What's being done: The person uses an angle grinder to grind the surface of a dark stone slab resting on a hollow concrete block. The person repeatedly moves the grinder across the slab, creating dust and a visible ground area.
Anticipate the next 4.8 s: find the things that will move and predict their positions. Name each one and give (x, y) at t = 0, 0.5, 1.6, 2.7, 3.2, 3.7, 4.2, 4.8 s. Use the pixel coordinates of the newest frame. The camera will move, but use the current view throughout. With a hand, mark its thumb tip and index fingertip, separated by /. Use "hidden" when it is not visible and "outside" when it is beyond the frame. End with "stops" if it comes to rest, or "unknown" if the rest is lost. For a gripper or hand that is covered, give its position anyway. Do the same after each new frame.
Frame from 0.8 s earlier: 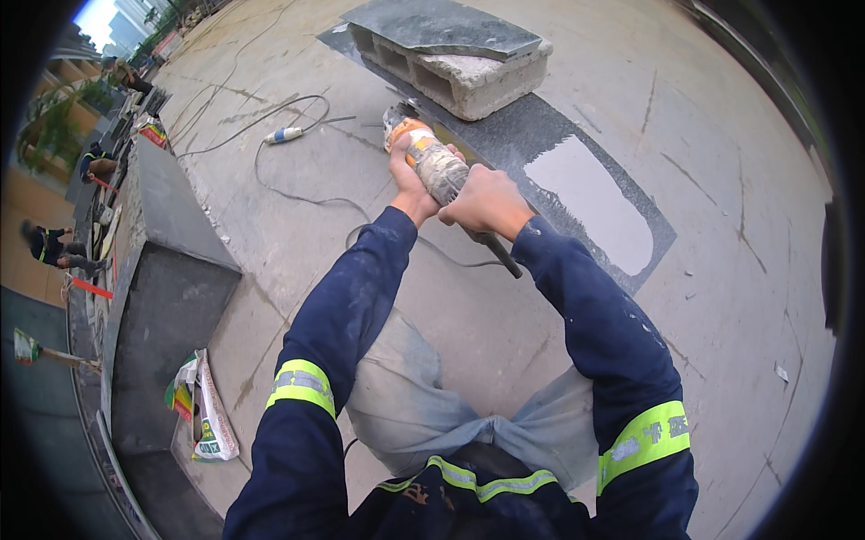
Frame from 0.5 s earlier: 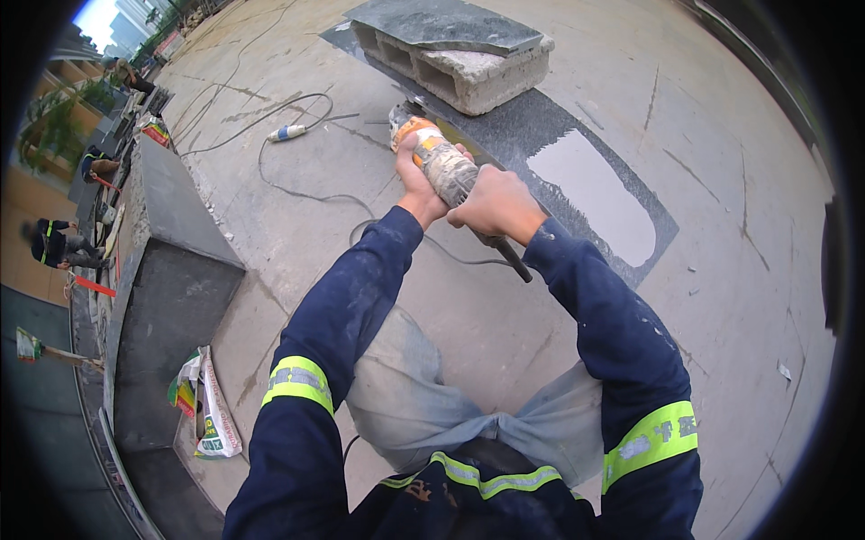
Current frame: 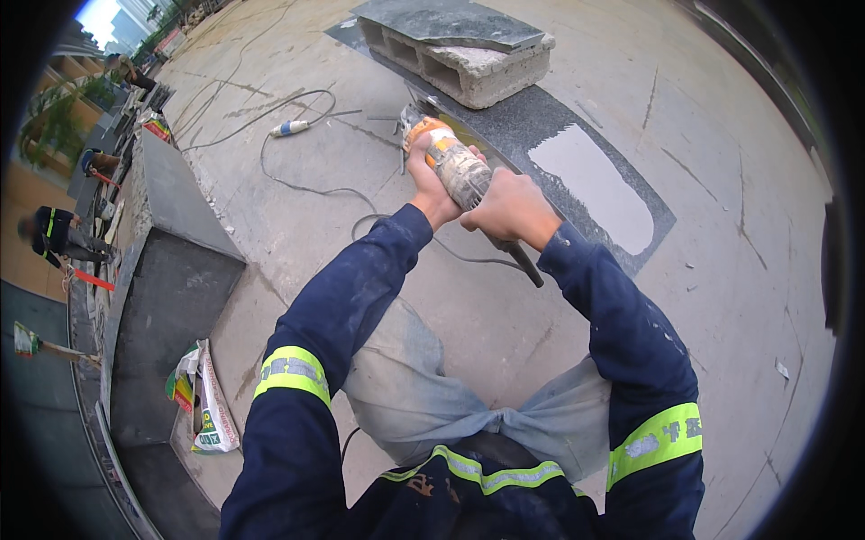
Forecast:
orange and grey angle grinder: (456, 163) (463, 172) (458, 168) (449, 158) (461, 171) (466, 176) (471, 181) (463, 174)
right hand: (472, 224)/(498, 197) (478, 233)/(506, 204) (474, 228)/(499, 203) (465, 213)/(486, 188) (476, 228)/(500, 203) (481, 237)/(509, 212) (486, 245)/(515, 218) (482, 236)/(508, 209)

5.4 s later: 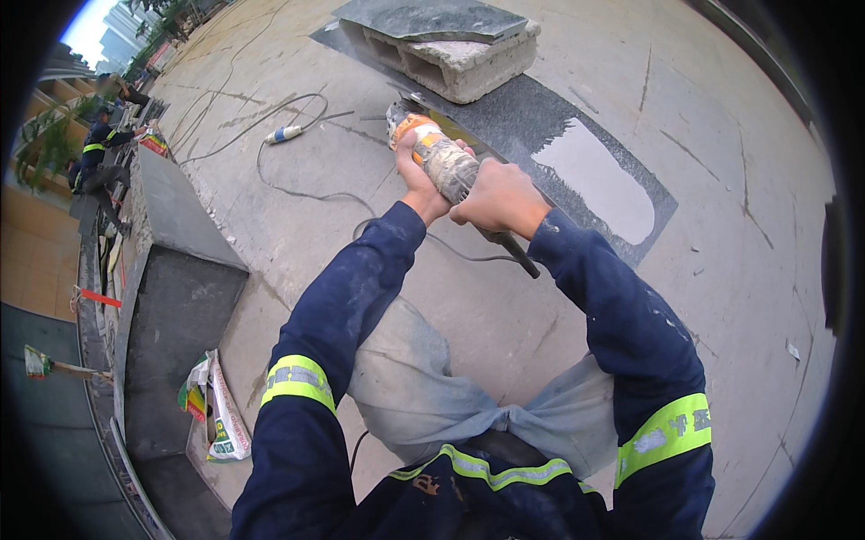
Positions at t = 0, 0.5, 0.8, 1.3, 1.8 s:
orange and grey angle grinder: (445, 161) (436, 152) (440, 158) (451, 167) (463, 176)
left hand: (407, 129)/(446, 137) (403, 121)/(437, 129) (405, 126)/(444, 136) (415, 134)/(456, 145) (423, 141)/(466, 152)
right hand: (458, 217)/(489, 190) (456, 205)/(476, 178) (461, 212)/(484, 184) (474, 228)/(497, 197) (481, 239)/(509, 208)

